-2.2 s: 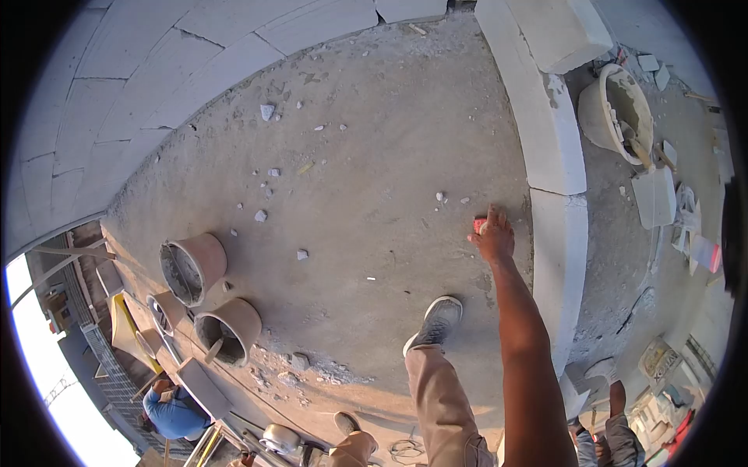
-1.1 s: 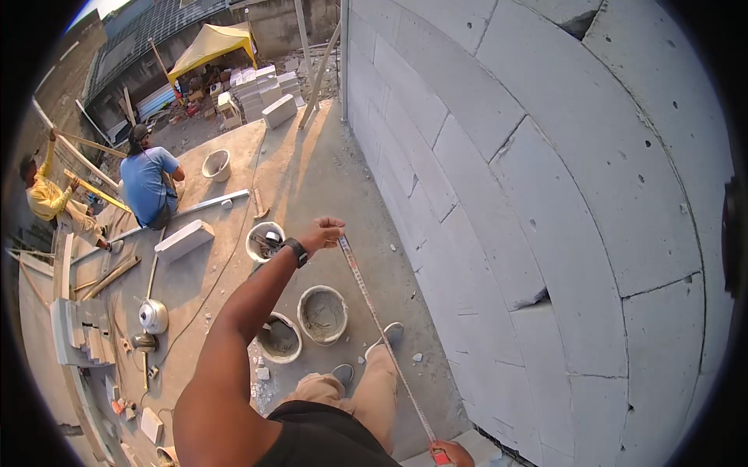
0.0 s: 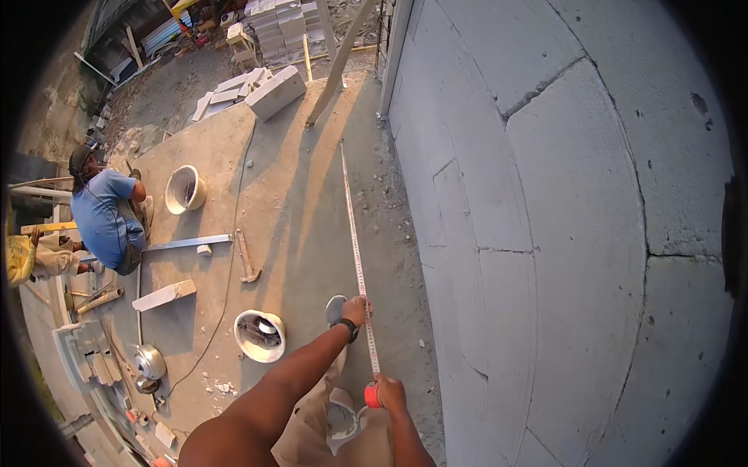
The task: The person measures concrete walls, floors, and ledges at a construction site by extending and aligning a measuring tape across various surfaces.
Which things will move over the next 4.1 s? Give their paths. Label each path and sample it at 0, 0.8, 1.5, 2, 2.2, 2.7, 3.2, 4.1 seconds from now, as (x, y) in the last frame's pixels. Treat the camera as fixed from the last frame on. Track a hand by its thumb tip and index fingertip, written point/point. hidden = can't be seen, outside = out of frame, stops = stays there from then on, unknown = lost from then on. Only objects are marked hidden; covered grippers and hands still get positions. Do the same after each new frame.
red tape measure: (374, 396) (364, 332) (356, 337) (394, 458) outside outside outside hidden
left hand: (363, 293)/(369, 302) (355, 222)/(357, 227) (347, 254)/(339, 250) (350, 324)/(340, 313) (372, 361)/(363, 342) outside outside outside
right hand: (378, 374)/(379, 383) (372, 312)/(369, 322) (366, 317)/(364, 328) (396, 442)/(392, 448) outside outside outside outside

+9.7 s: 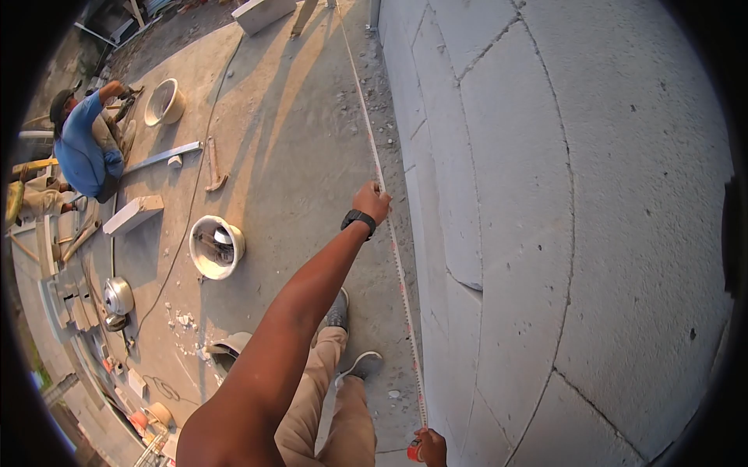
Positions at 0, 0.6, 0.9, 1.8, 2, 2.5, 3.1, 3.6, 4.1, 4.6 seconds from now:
red tape measure: (416, 451) (417, 444) (417, 439) (415, 432) (409, 433) (402, 455) outside outside outside outside
left hand: (386, 195)/(382, 195) (383, 195)/(381, 193) (385, 199)/(382, 196) (382, 213)/(377, 210) (379, 234)/(371, 229) (354, 363)/(347, 350) outside/(387, 462) outside outside (378, 458)/(378, 455)
right hand: (421, 430)/(416, 433) (425, 424)/(418, 430) (425, 421)/(419, 426) (425, 413)/(418, 417) (418, 414)/(413, 418) (410, 442)/(407, 444) outside outside outside outside

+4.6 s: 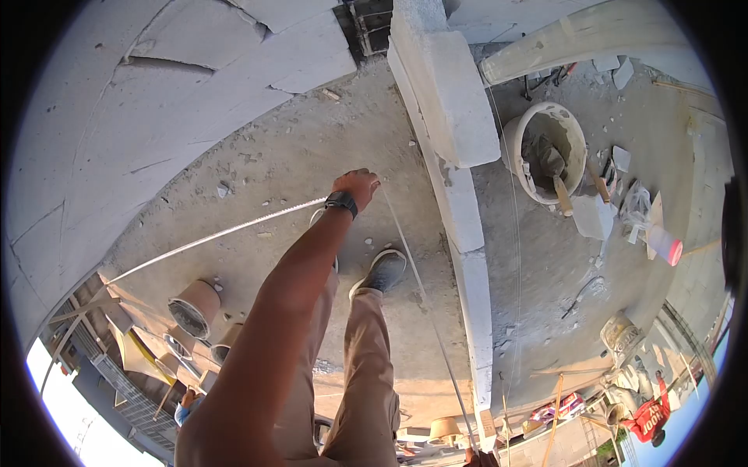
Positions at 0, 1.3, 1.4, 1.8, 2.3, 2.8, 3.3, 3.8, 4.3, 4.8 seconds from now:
red tape measure: (473, 460) (352, 317) (353, 316) (351, 310) (347, 309) (355, 309) (359, 310) (377, 318) (376, 328) (464, 393)
left hand: (377, 183)/(373, 181) (369, 142)/(368, 142) (369, 141)/(368, 141) (364, 130)/(365, 130) (370, 115)/(372, 118) (364, 121)/(368, 121) (363, 124)/(367, 124) (363, 132)/(365, 131) (345, 148)/(349, 144) (353, 219)/(349, 214)
right hand: (470, 459)/(473, 454) (371, 308)/(365, 315) (372, 309)/(366, 315) (371, 304)/(365, 310) (369, 303)/(363, 306) (377, 301)/(368, 305) (379, 295)/(371, 302) (386, 288)/(380, 300) (396, 304)/(388, 310) (475, 373)/(479, 371)

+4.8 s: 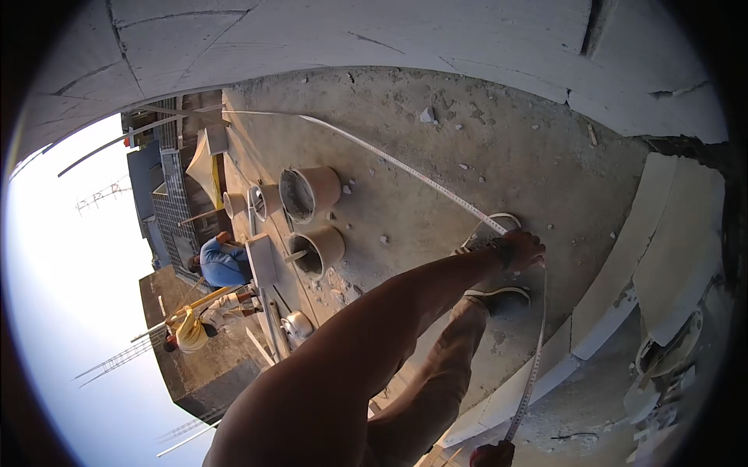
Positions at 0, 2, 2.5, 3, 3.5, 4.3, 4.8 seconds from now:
red tape measure: (487, 456) hidden hidden (190, 245) (218, 195) (196, 160) (210, 160)

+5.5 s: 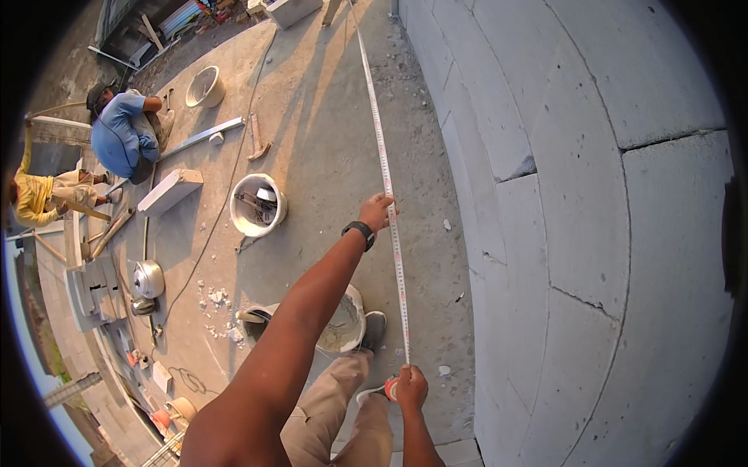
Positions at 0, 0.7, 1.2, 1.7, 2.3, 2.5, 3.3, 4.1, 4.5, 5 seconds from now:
red tape measure: (393, 389) (414, 425) outside outside outside outside (362, 465) (371, 459) stops
left hand: (391, 196)/(391, 195) (386, 314)/(368, 299) (416, 463)/(433, 461) outside (440, 442)/(440, 439) (440, 428)/(442, 425) (444, 422)/(446, 420) stops
right hand: (407, 365)/(405, 373) (427, 408)/(425, 412) (420, 466)/(417, 466) outside outside outside (370, 464)/(366, 461) (379, 460)/(376, 456) stops

